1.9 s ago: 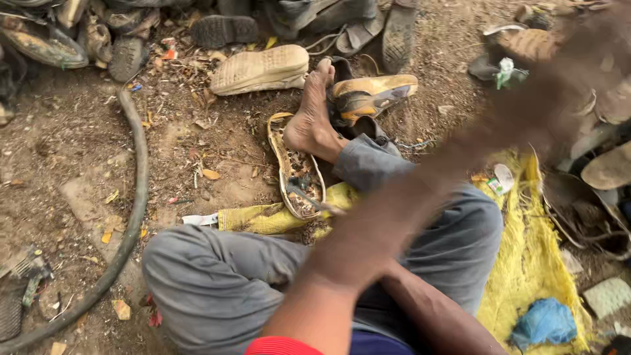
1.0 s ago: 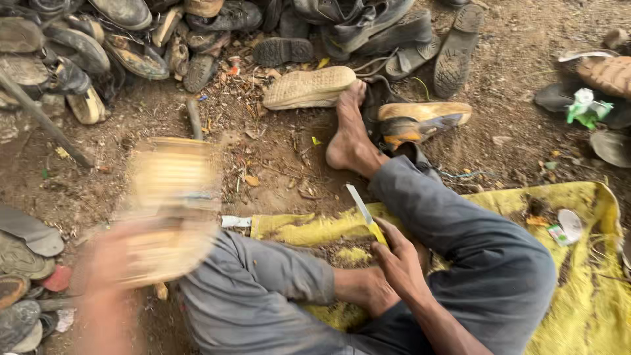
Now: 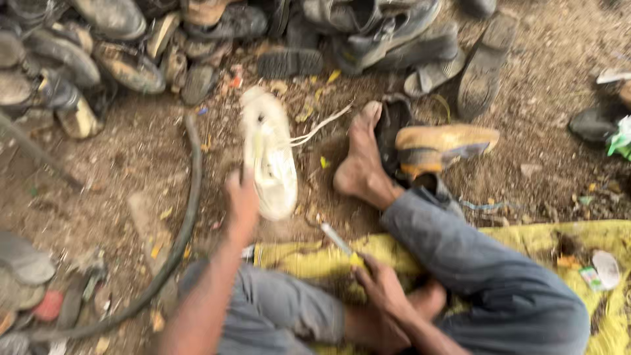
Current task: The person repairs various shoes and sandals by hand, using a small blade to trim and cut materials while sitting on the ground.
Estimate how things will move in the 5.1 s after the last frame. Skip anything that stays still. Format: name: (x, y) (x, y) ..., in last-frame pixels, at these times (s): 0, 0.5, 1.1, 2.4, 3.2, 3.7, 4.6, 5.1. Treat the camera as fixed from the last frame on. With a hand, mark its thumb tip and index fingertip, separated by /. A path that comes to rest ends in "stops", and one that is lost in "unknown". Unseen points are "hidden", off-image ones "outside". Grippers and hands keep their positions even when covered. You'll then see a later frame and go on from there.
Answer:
yellow-handled knife: (345, 248) (370, 254) (367, 269) (356, 220) (347, 229) (354, 233) (347, 224) (337, 229)
white lace-up sneaker: (269, 153) (274, 227) (315, 208) (297, 216) (302, 214) (301, 213) (310, 205) (308, 206)
left hand: (250, 169)/(257, 174) (253, 252)/(248, 242) (314, 232)/(305, 218) (332, 227)/(318, 203) (326, 213)/(322, 220) (327, 211)/(323, 215) (302, 212)/(305, 215) (307, 213)/(302, 215)
right hand: (355, 269)/(356, 257) (379, 276)/(374, 269) (373, 290)/(375, 275) (362, 239)/(368, 237) (354, 254)/(359, 251) (361, 250)/(367, 252) (349, 231)/(343, 239) (341, 239)/(337, 243)

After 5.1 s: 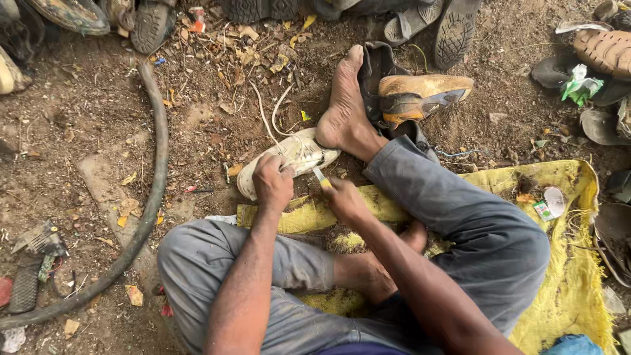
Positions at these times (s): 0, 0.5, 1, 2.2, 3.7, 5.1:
yellow-handled knife: (321, 178) (308, 182) (301, 194) (317, 218) (315, 199) (339, 231)
white lace-up sneaker: (290, 161) (287, 160) (285, 160) (325, 169) (325, 163) (296, 181)
left hand: (290, 165)/(285, 168) (289, 164)/(283, 161) (290, 163)/(282, 165) (321, 177)/(309, 180) (325, 181)/(316, 178) (324, 217)/(317, 211)
right hand: (327, 187)/(323, 193) (307, 190)/(304, 199) (303, 210)/(301, 214) (317, 224)/(315, 229) (310, 201)/(312, 215) (336, 242)/(334, 242)

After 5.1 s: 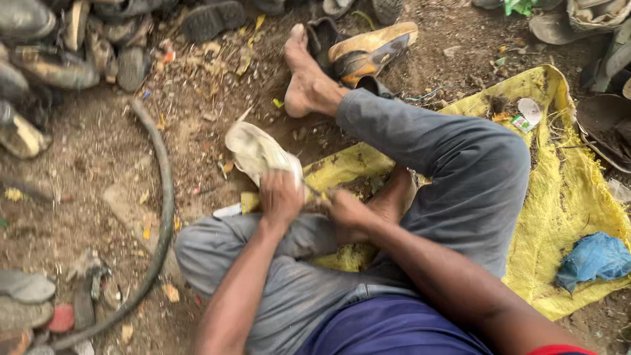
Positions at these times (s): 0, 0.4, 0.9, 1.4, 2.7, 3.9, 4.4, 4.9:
yellow-handled knife: (315, 192) (316, 166) hidden hidden (298, 162) (324, 160) (318, 154) (305, 168)
white lace-up sneaker: (264, 158) (265, 138) (257, 133) (259, 131) (251, 115) (266, 155) stops
left hand: (299, 183)/(291, 180) (302, 153)/(295, 150) (294, 150)/(295, 148) (290, 147)/(292, 141) (290, 140)/(282, 141) (300, 140)/(302, 155) (304, 138)/(298, 141) (292, 138)/(291, 138)
right hand: (314, 202)/(315, 204) (312, 164)/(314, 174) (302, 172)/(310, 187) (298, 184)/(305, 194) (298, 164)/(304, 174) (333, 176)/(335, 187) (317, 155)/(322, 169) (308, 178)/(315, 184)

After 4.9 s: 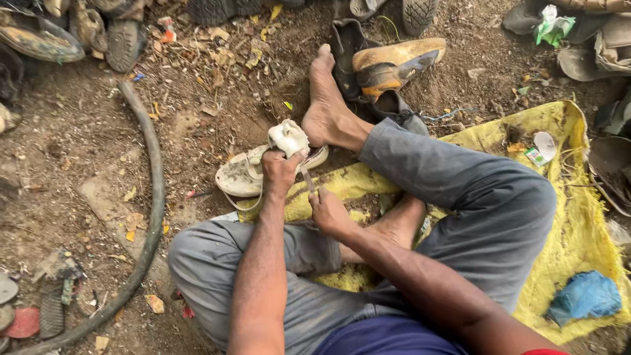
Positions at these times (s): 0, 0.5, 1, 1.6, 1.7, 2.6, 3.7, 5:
yellow-handled knife: (310, 183) (305, 182) (293, 200) (350, 211) (366, 209) (329, 170) (338, 187) (325, 204)
white lace-up sneaker: (271, 163) (271, 161) (269, 156) (284, 162) (284, 160) (302, 143) (277, 143) (245, 173)
left hand: (301, 153)/(300, 152) (295, 153)/(294, 149) (267, 142)/(269, 147) (279, 185)/(278, 176) (277, 171)/(274, 171) (324, 154)/(308, 147) (307, 173)/(310, 162) (307, 190)/(303, 193)
right hand: (313, 195)/(318, 201) (303, 183)/(306, 193) (300, 216)/(301, 224) (356, 225)/(356, 235) (372, 227)/(363, 237) (331, 172)/(336, 180) (345, 200)/(347, 205) (335, 213)/(335, 223)

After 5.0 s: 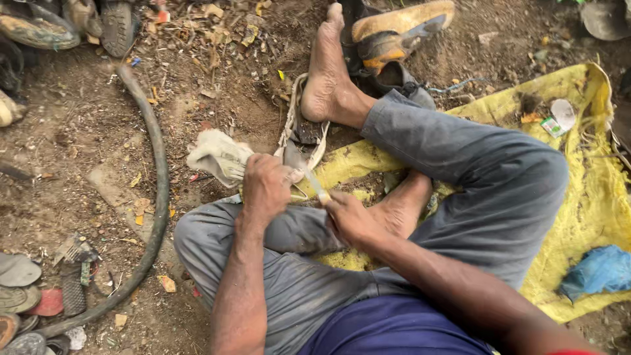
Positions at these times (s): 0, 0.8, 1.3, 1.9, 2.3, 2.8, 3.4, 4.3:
yellow-handled knife: (317, 186) (298, 187) (287, 213) (301, 174) (289, 177) (301, 199) (297, 199) (372, 195)
white lace-up sneaker: (229, 160) (220, 160) (220, 166) (227, 175) (232, 187) (232, 192) (233, 214) (94, 232)
left hand: (294, 174)/(291, 177) (287, 175)/(285, 177) (274, 178)/(270, 176) (282, 176)/(267, 168) (265, 178)/(263, 181) (271, 191)/(262, 189) (269, 212)/(260, 214) (113, 208)/(91, 209)
right hand: (326, 195)/(327, 205) (303, 188)/(296, 197) (285, 229)/(283, 241) (297, 177)/(292, 160) (295, 182)/(289, 178) (318, 207)/(301, 190) (324, 211)/(301, 193) (397, 224)/(374, 197)

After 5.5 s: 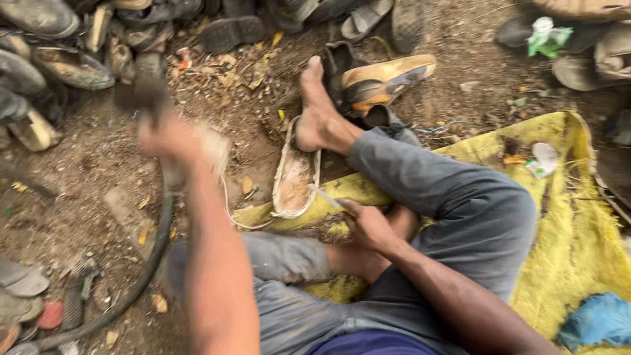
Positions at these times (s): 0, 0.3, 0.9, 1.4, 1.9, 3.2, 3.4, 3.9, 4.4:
yellow-handled knife: (333, 202) (334, 194) (334, 195) (339, 193) (334, 197) (309, 216) (305, 196) (292, 186) (293, 184)
black sandal: (338, 72) (338, 72) (338, 72) (338, 72) (338, 72) (271, 174) (266, 173) (257, 174) (258, 168)
left hand: (202, 126)/(198, 134) (564, 37)/(543, 18) (279, 191)/(274, 194) (268, 183)/(267, 181) (345, 67)/(336, 47) (279, 180)/(281, 182) (278, 177)/(279, 182) (276, 178)/(276, 187) (277, 174)/(276, 178)
right hand: (341, 215)/(338, 200) (352, 215)/(351, 202) (345, 213)/(344, 197) (354, 213)/(353, 197) (344, 212)/(342, 196) (320, 232)/(320, 216) (318, 213)/(317, 199) (307, 211)/(301, 188) (304, 196)/(303, 185)

